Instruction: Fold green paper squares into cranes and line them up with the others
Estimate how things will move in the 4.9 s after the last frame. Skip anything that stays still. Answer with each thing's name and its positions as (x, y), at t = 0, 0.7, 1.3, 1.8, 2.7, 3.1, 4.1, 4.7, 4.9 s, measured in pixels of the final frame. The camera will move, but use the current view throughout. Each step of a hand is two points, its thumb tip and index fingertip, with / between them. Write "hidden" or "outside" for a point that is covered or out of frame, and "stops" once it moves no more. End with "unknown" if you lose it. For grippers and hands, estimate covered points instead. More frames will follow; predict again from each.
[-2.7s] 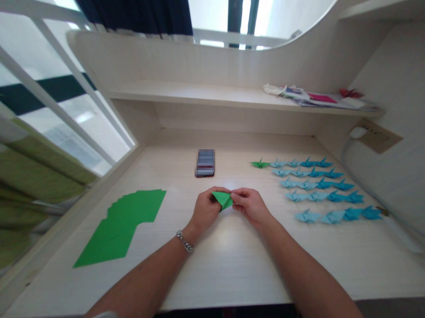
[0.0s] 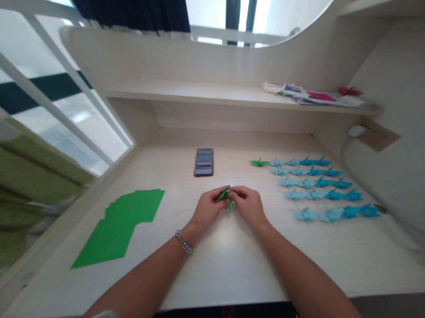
partly folded green origami paper: (225, 196) (226, 196) (225, 197) (225, 197) (226, 201) (226, 201) (228, 206) (226, 199) (228, 200)
left hand: (232, 200)/(231, 187) (235, 203)/(231, 185) (235, 204)/(231, 187) (235, 206)/(233, 189) (231, 197)/(229, 195) (232, 197)/(228, 193) (235, 202)/(231, 202) (230, 196)/(228, 196) (228, 194)/(227, 191)

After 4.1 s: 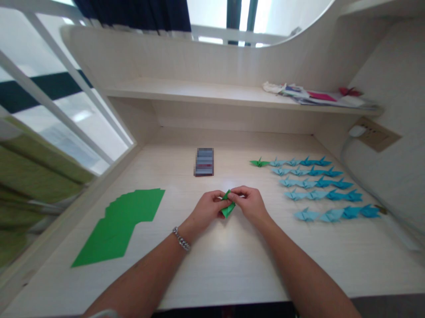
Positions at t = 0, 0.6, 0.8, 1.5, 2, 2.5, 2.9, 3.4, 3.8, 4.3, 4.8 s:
partly folded green origami paper: (228, 206) (226, 199) (228, 199) (230, 196) (231, 196) (233, 196) (232, 195) (230, 196) (229, 196) (229, 197) (231, 204)
left hand: (235, 202)/(231, 202) (230, 196)/(228, 196) (228, 194)/(227, 191) (226, 191)/(228, 189) (228, 193)/(229, 190) (228, 194)/(229, 191) (229, 195)/(228, 194) (231, 196)/(230, 195) (231, 196)/(231, 196) (229, 196)/(230, 197) (233, 199)/(232, 202)

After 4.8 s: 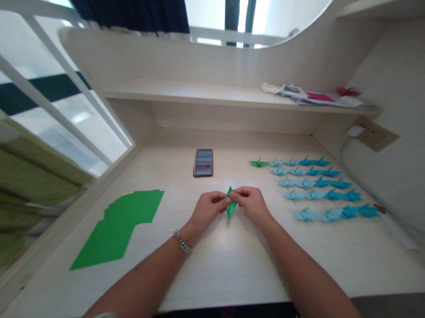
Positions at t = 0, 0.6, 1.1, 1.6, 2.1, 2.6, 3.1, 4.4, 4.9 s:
partly folded green origami paper: (230, 205) (230, 208) (230, 211) (229, 211) (230, 210) (227, 199) (230, 194) stops
left hand: (232, 200)/(231, 202) (233, 204)/(229, 207) (232, 203)/(232, 206) (231, 204)/(231, 207) (233, 206)/(233, 208) (228, 195)/(229, 195) (231, 199)/(228, 192) (232, 202)/(228, 194) (233, 201)/(230, 196)

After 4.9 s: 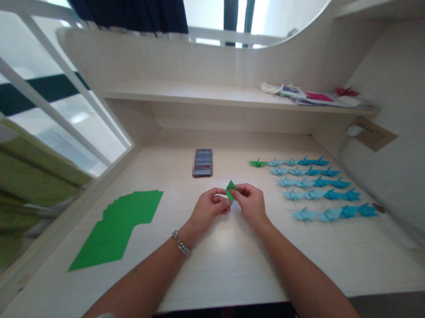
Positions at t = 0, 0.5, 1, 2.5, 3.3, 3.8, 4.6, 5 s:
left hand: (232, 202)/(229, 196) (233, 201)/(231, 208) (232, 200)/(233, 209) (227, 197)/(223, 191) (227, 195)/(227, 199) (226, 197)/(223, 193) (228, 197)/(225, 192) (231, 201)/(229, 205)

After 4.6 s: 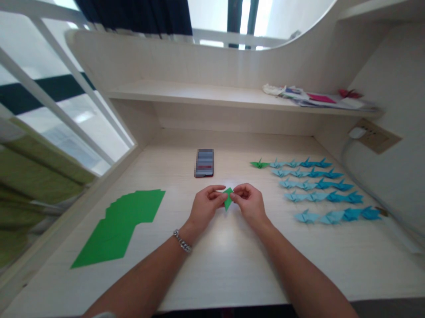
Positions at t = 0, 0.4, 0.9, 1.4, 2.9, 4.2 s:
left hand: (230, 197)/(227, 192) (233, 202)/(231, 205) (231, 201)/(232, 205) (226, 195)/(225, 194) (225, 194)/(223, 190) (229, 197)/(228, 195)

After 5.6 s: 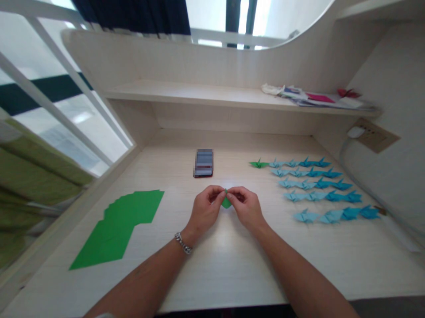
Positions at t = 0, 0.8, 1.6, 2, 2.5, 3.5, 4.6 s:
partly folded green origami paper: (226, 201) (227, 202) (232, 205) (229, 199) (229, 197) (227, 191) (227, 191)
left hand: (226, 194)/(226, 193) (226, 196)/(223, 191) (231, 202)/(226, 193) (230, 198)/(226, 192) (230, 198)/(229, 198) (227, 194)/(226, 195) (229, 199)/(224, 188)
right hand: (229, 195)/(227, 192) (228, 196)/(227, 193) (231, 194)/(230, 192) (230, 194)/(231, 197) (228, 196)/(231, 199) (224, 200)/(228, 202) (230, 195)/(232, 189)

